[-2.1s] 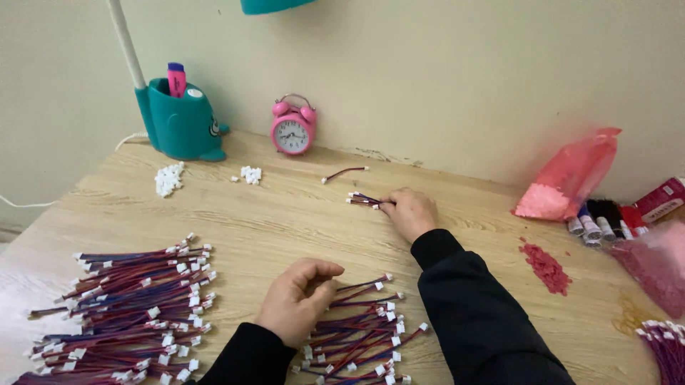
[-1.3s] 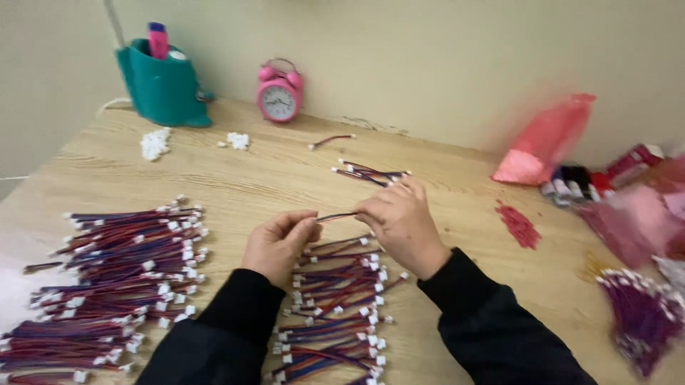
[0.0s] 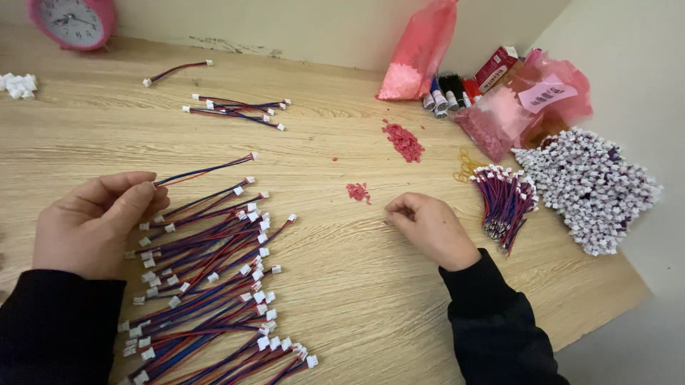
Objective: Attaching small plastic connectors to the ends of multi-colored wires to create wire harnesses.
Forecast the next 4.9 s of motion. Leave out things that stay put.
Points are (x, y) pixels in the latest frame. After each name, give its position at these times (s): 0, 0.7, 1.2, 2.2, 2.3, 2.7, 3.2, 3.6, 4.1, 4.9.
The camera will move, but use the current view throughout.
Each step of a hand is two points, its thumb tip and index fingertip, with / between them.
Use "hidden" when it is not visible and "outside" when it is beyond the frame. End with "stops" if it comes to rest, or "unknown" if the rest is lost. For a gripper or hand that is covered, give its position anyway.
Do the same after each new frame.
red-blue wire with white connectors: (201, 171) (213, 173) (174, 182) (175, 183) (184, 180) (182, 183) (174, 183) (176, 183) (176, 183) (208, 200)
tiny pink plastic clip: (385, 219) (291, 187) hidden hidden hidden hidden hidden hidden hidden hidden
left hand: (148, 185)/(152, 182) (169, 192)/(165, 180) (160, 185)/(163, 176) (154, 186)/(143, 173) (154, 188)/(144, 174) (153, 186)/(141, 169) (149, 188)/(134, 168) (151, 189)/(137, 167) (158, 189)/(153, 167) (161, 196)/(162, 176)
right hand: (387, 215)/(388, 215) (292, 192)/(292, 181) (165, 181)/(155, 171) (146, 188)/(132, 176) (148, 189)/(133, 171) (141, 189)/(136, 183) (148, 187)/(143, 181) (143, 186)/(136, 182) (152, 192)/(144, 186) (242, 114)/(246, 116)

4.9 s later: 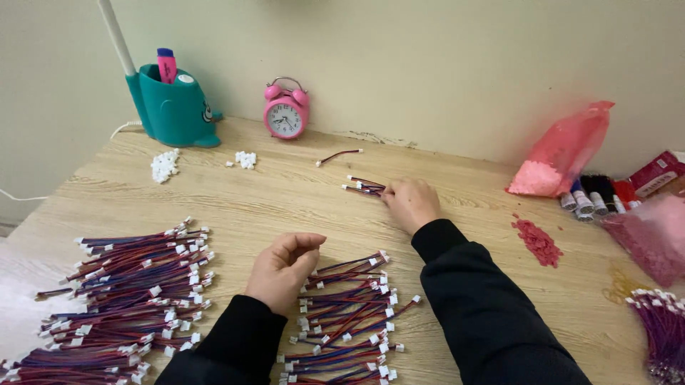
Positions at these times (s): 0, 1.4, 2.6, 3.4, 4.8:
red-blue wire with white connectors: (375, 189) (343, 240) (318, 240) (326, 246) (329, 251)
left hand: (319, 255)/(322, 240) (306, 242)/(309, 237) (308, 241)/(307, 231) (308, 245)/(302, 230) (316, 250)/(312, 232)
right hand: (384, 196)/(386, 198) (492, 301)/(500, 306) (320, 245)/(320, 233) (319, 248)/(314, 240) (324, 254)/(318, 248)

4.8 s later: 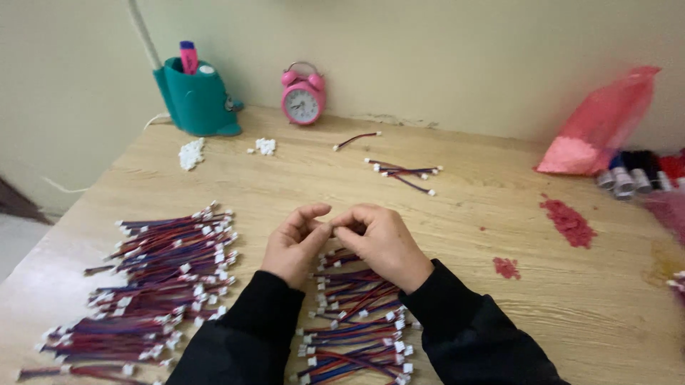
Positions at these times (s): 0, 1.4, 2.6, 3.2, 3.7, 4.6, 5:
red-blue wire with white connectors: (342, 228) (358, 241) (358, 241) (358, 241) (358, 241) hidden hidden
red-blue wire with white connectors: hidden (387, 168) (358, 220) (360, 224) (362, 225) (363, 222) (337, 221)
left hand: (330, 227)/(326, 211) (335, 230)/(339, 224) (321, 221)/(323, 218) (322, 224)/(324, 219) (322, 223)/(325, 220) (334, 223)/(333, 215) (331, 220)/(330, 213)
right hand: (336, 230)/(331, 224) (399, 165)/(404, 178) (524, 251)/(518, 240) (516, 258)/(512, 257) (513, 260)/(515, 257) (391, 227)/(389, 209) (340, 221)/(337, 215)

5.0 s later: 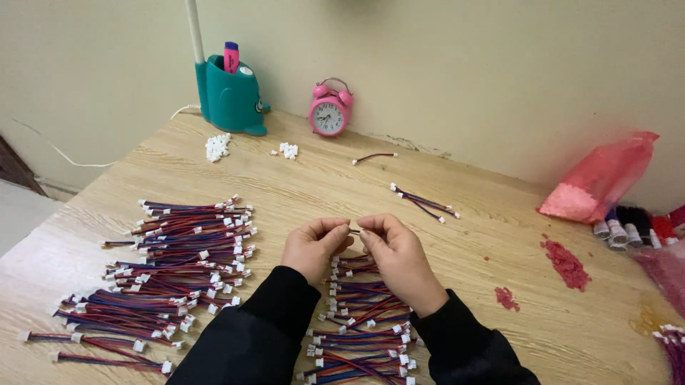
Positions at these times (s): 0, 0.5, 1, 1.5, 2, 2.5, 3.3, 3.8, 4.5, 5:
red-blue wire with white connectors: (356, 231) (354, 235) (357, 236) (357, 237) (358, 235) (358, 240) (366, 239) (365, 243) (363, 242) (359, 236)
left hand: (349, 229)/(348, 223) (347, 233)/(340, 218) (346, 234)/(338, 218) (348, 233)/(341, 218) (353, 234)/(352, 229) (354, 237)/(356, 238) (346, 229)/(341, 217) stops
right hand: (363, 230)/(360, 225) (358, 236)/(351, 226) (355, 237)/(354, 228) (357, 236)/(353, 228) (363, 234)/(358, 230) (358, 237)/(354, 235) stops

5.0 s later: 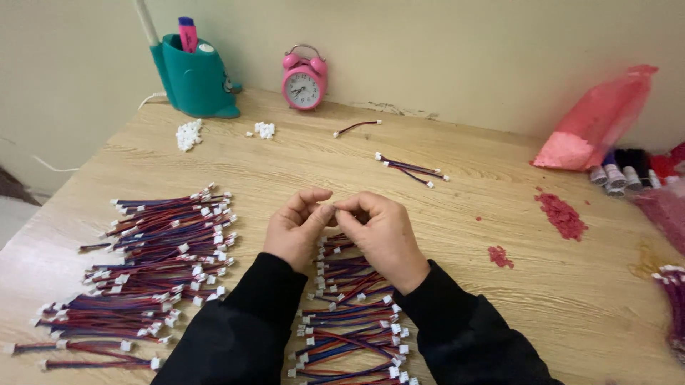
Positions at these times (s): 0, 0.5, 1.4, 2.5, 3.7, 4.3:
red-blue wire with white connectors: (342, 211) (361, 229) stops
red-blue wire with white connectors: hidden (408, 163) (400, 170) (358, 203) stops
left hand: (331, 206)/(328, 193) (337, 214)/(335, 201) (337, 211)/(337, 198) (324, 208)/(322, 204) (318, 197)/(321, 200) (323, 201)/(323, 204)
right hand: (334, 212)/(331, 208) (412, 170)/(410, 161) (400, 173)/(402, 172) (413, 189)/(408, 177) (536, 265)/(540, 275) (501, 288)/(500, 283)

